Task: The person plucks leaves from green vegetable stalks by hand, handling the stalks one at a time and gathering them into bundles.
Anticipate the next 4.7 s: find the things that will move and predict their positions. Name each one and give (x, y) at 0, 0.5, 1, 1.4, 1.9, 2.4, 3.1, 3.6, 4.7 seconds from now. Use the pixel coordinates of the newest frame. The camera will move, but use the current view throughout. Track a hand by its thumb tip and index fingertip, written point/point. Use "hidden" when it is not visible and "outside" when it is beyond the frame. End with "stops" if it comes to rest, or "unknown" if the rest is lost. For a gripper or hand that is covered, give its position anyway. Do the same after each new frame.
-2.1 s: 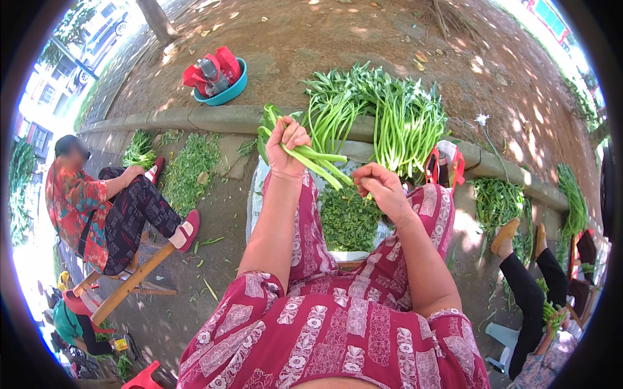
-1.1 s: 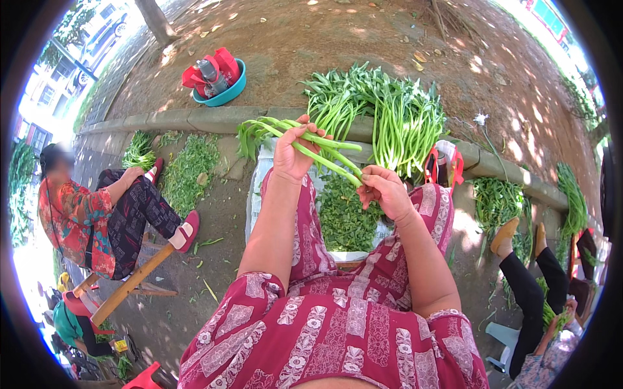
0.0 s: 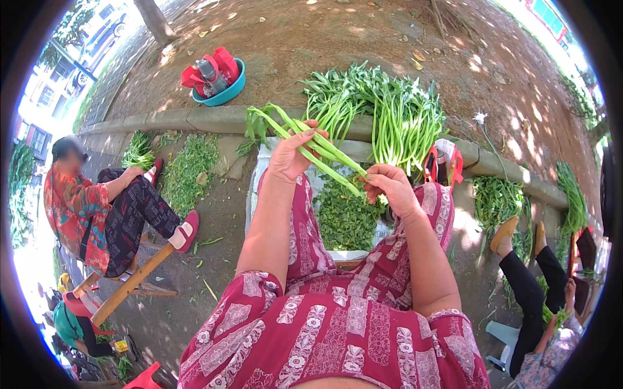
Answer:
left hand: (310, 131)/(315, 123) (311, 130)/(315, 125) (310, 131)/(313, 125) (313, 132)/(315, 125) (319, 134)/(321, 127) (320, 134)/(321, 126) (299, 124)/(301, 119) (306, 127)/(307, 119) (321, 133)/(321, 125)
right hand: (370, 176)/(364, 180) (365, 179)/(359, 183) (367, 178)/(358, 178) (362, 185)/(357, 186) (364, 189)/(363, 192) (368, 180)/(366, 184) (361, 185)/(358, 189) (365, 179)/(362, 178) (367, 186)/(362, 191)

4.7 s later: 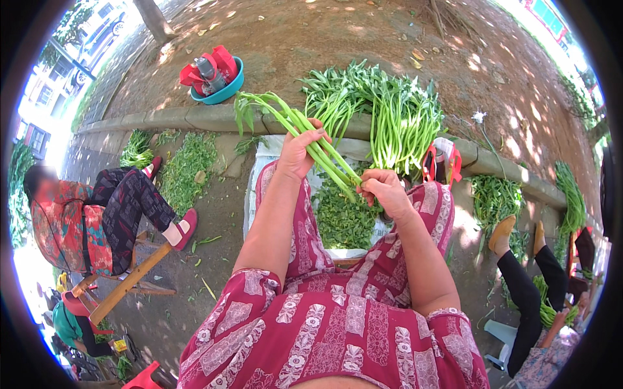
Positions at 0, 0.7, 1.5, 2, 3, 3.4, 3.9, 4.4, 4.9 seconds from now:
bunch of green vegetable stalks: (301, 129) (289, 131) (296, 134) (299, 129) (284, 130) (295, 133) (297, 128) (304, 131) (296, 137)
left hand: (319, 131)/(319, 123) (299, 120)/(297, 113) (305, 125)/(306, 117) (315, 127)/(314, 120) (298, 120)/(295, 114) (305, 122)/(304, 116) (316, 126)/(314, 121) (327, 132)/(321, 128) (316, 131)/(311, 129)
right hand: (365, 184)/(361, 189) (374, 176)/(368, 179) (367, 180)/(360, 176) (367, 172)/(357, 175) (372, 179)/(372, 188) (358, 186)/(359, 183) (366, 173)/(370, 163) (365, 175)/(368, 176) (372, 166)/(374, 169)

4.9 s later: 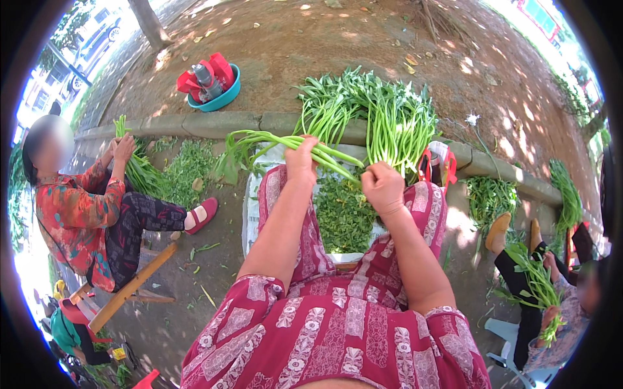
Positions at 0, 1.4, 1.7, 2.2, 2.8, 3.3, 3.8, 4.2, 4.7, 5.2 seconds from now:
left hand: (315, 138)/(310, 135) (310, 131)/(306, 127) (305, 131)/(303, 126) (316, 135)/(314, 131) (321, 137)/(318, 132) (314, 132)/(311, 128) (326, 139)/(322, 135) (329, 141)/(324, 136) (325, 146)/(320, 142) (323, 146)/(318, 140)
right hand: (370, 171)/(372, 174) (366, 176)/(364, 180) (360, 186)/(357, 189) (361, 178)/(358, 174) (366, 179)/(365, 176) (368, 182)/(362, 175) (361, 181)/(363, 176) (362, 181)/(363, 182) (359, 187)/(362, 188) (362, 182)/(360, 185)

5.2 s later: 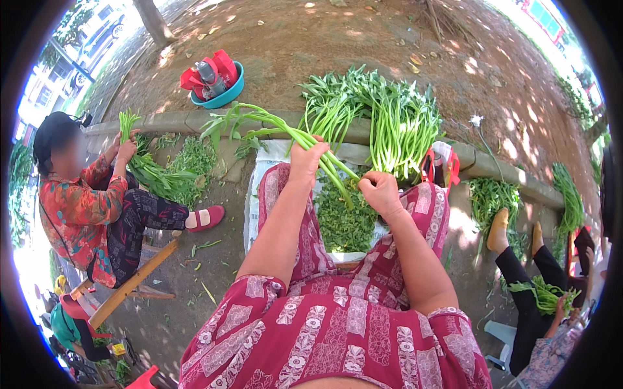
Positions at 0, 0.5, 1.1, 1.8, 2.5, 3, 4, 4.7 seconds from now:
left hand: (326, 144)/(321, 139) (312, 136)/(308, 132) (324, 137)/(320, 133) (327, 139)/(322, 133) (316, 134)/(312, 131) (326, 139)/(322, 135) (333, 142)/(328, 139) (335, 144)/(329, 140)

